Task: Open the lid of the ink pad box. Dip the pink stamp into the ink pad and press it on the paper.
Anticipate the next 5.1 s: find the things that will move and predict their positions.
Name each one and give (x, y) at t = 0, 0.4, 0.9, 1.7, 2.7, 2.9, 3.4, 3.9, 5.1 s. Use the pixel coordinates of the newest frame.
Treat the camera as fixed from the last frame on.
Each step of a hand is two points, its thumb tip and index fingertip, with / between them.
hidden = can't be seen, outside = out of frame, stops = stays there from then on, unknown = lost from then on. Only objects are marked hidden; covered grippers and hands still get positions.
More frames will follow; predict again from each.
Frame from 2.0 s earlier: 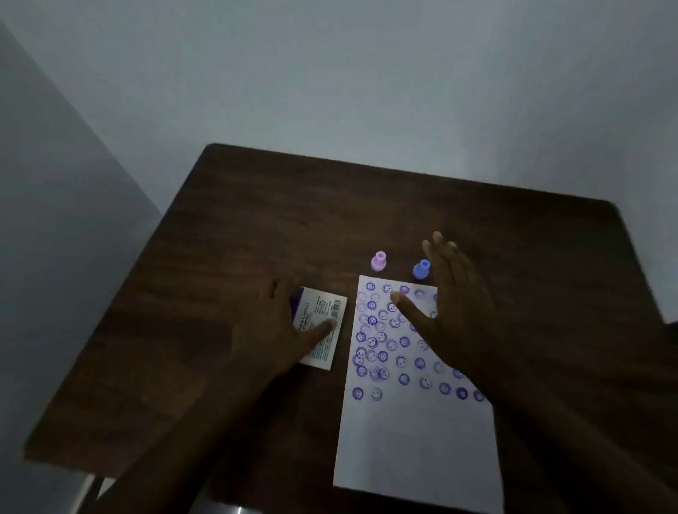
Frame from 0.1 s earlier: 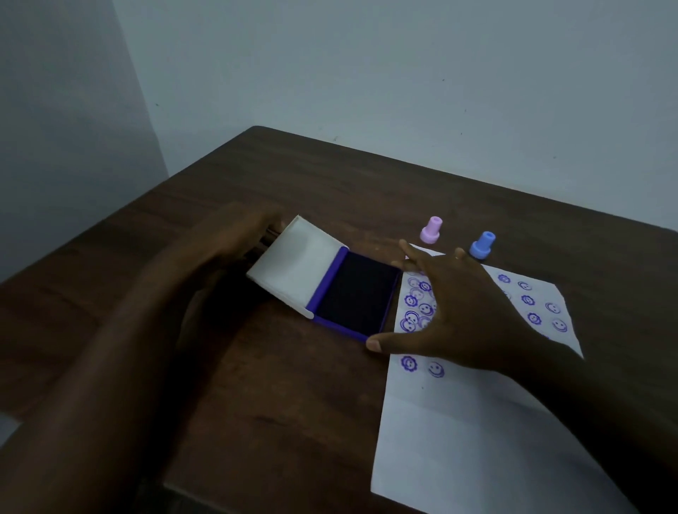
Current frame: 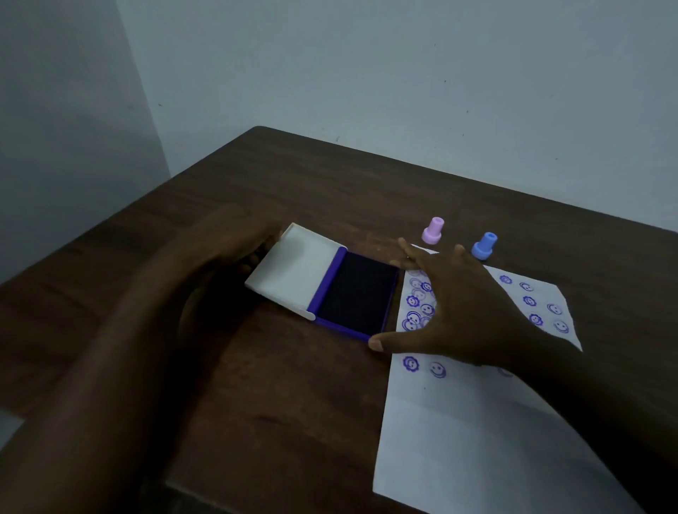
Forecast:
white hinged ink pad lid: hidden (292, 276) (293, 293) stops
pink stamp: (433, 230) (433, 230) (433, 230) (364, 215) (372, 272) (370, 271) (370, 273) (379, 264) (465, 361)
pink stamp cap: (430, 240) (430, 240) (430, 240) (355, 216) (332, 197) (332, 196) (336, 195) (332, 199) (337, 206)
right hand: (378, 341)/(399, 241) (380, 341)/(392, 239) (419, 218)/(440, 179) (370, 213)/(364, 210) (360, 277)/(365, 269) (359, 280)/(359, 273) (355, 280)/(355, 272) (372, 276)/(375, 256) (467, 382)/(475, 345)

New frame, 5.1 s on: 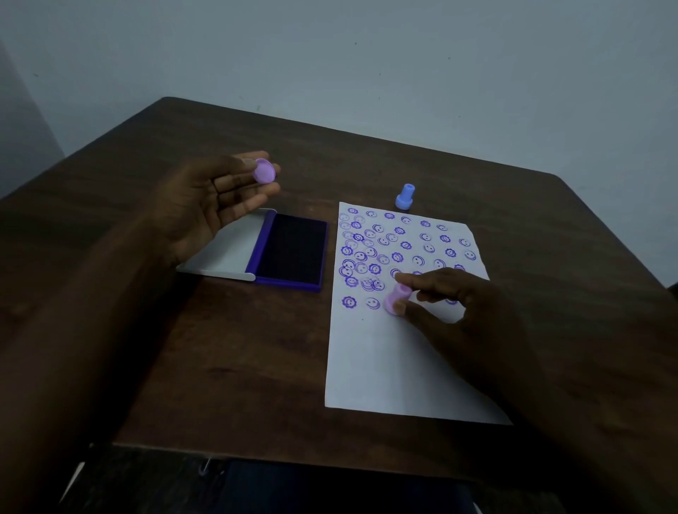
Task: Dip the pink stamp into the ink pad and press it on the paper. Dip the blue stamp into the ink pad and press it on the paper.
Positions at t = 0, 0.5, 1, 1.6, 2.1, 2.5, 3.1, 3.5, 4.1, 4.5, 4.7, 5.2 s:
pink stamp: (397, 298) (397, 301) (396, 299) (394, 295) (391, 295) (381, 269) (361, 221) (344, 216) (340, 215) (372, 155) (361, 172) (355, 181)
pink stamp cap: (264, 171) (268, 175) (284, 186) (300, 198) (299, 195) (296, 195) (325, 218) (329, 220) (328, 218) (366, 165) (358, 182) (354, 192)
left hand: (242, 166)/(263, 158) (254, 165)/(270, 156) (250, 179)/(281, 177) (269, 192)/(302, 190) (270, 197)/(302, 193) (275, 193)/(306, 190) (314, 233)/(336, 204) (322, 231)/(336, 200) (319, 235)/(337, 202) (288, 185)/(296, 171) stops
right hand: (395, 307)/(399, 275) (393, 302)/(392, 285) (390, 302)/(393, 297) stops

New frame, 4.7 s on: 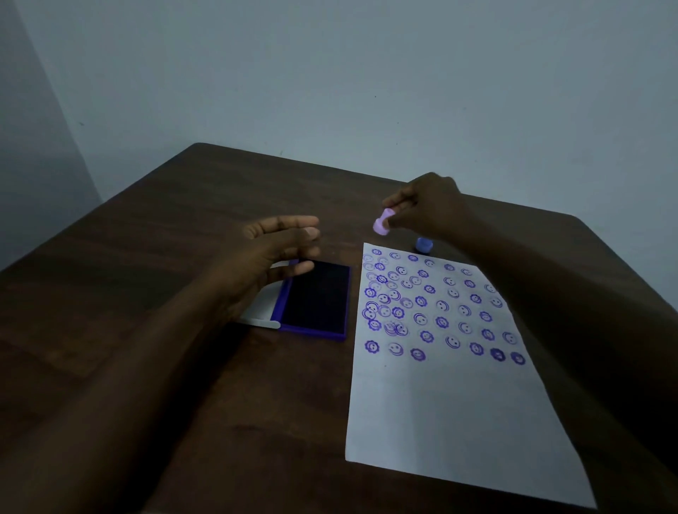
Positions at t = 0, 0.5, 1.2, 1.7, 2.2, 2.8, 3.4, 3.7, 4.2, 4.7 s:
blue stamp: (424, 243) (424, 243) (427, 240) (386, 211) (343, 242) (325, 280) (314, 289) (314, 291) (345, 272) (467, 344)
blue stamp cap: (423, 249) (423, 249) (424, 248) (377, 213) (333, 242) (288, 211) (293, 220) (293, 223) (292, 221) (304, 227)
left hand: (311, 235)/(320, 221) (311, 234)/(319, 222) (314, 234)/(323, 223) (323, 244)/(331, 224) (331, 256)/(337, 232) (284, 216)/(294, 196) (282, 218)/(299, 209) (284, 220)/(301, 211) (278, 216)/(297, 208) (285, 220)/(305, 214)
right hand: (379, 227)/(380, 214) (379, 231)/(377, 222) (422, 238)/(429, 231) (394, 208)/(388, 206) (355, 248)/(349, 231) (324, 278)/(324, 264) (314, 293)/(316, 290) (314, 293)/(314, 287) (337, 271)/(339, 253) (454, 341)/(453, 312)

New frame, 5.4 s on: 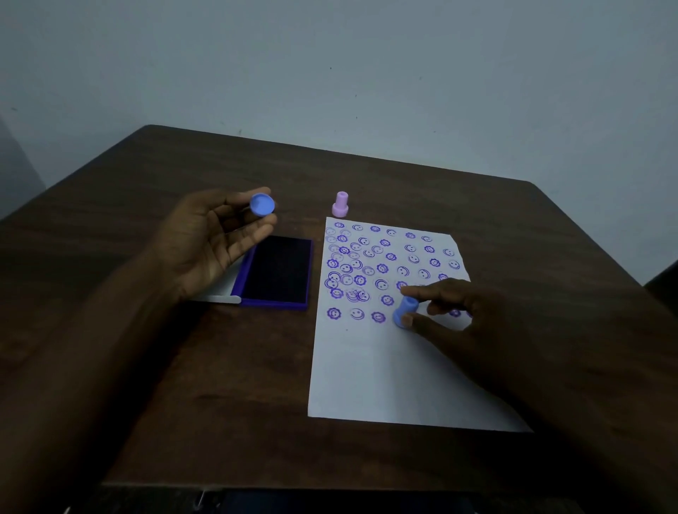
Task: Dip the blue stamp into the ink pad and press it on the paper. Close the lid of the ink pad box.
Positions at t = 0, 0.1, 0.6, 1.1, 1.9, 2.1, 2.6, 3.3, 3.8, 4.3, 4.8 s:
blue stamp: (406, 312) (406, 313) (405, 313) (405, 313) (409, 262) (367, 240) (318, 226) (326, 221) (373, 201) (367, 206) (368, 207)
blue stamp cap: (262, 205) (262, 204) (268, 206) (269, 205) (278, 209) (292, 217) (299, 227) (311, 222) (368, 209) (364, 215) (365, 215)
left hand: (249, 197)/(268, 192) (248, 197)/(268, 192) (253, 199)/(273, 194) (254, 197)/(275, 192) (265, 216)/(287, 199) (280, 225)/(301, 203) (294, 238)/(311, 208) (297, 225)/(312, 205) (255, 183)/(276, 196) (233, 173)/(262, 192) (233, 173)/(261, 192)
right hand: (402, 319)/(401, 287) (401, 322)/(401, 293) (400, 320)/(401, 307) (396, 320)/(398, 303) (409, 271)/(407, 246) (371, 251)/(369, 225) (324, 240)/(324, 208) (330, 230)/(335, 206) (374, 201)/(376, 187) (367, 210)/(368, 197) (366, 212)/(368, 199)

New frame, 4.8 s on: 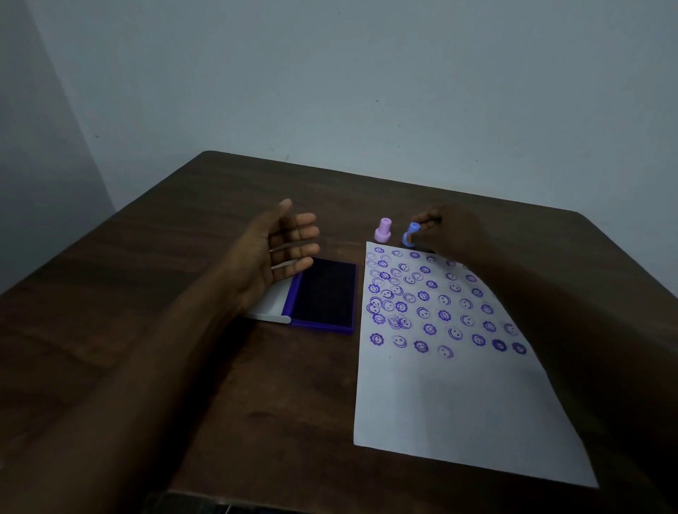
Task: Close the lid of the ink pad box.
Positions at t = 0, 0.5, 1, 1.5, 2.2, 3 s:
white hinged ink pad lid: (271, 300) (271, 300) (249, 281) (285, 284) (305, 296) (306, 294)
left hand: (290, 201)/(313, 218) (263, 232)/(260, 236) (244, 229)/(234, 239) (331, 247)/(299, 225) (336, 272)/(303, 243) (333, 257)/(315, 249)
right hand: (409, 239)/(411, 227) (337, 317)/(344, 239) (333, 332)/(346, 240) (305, 335)/(323, 223) (308, 332)/(352, 215) (314, 332)/(333, 237)

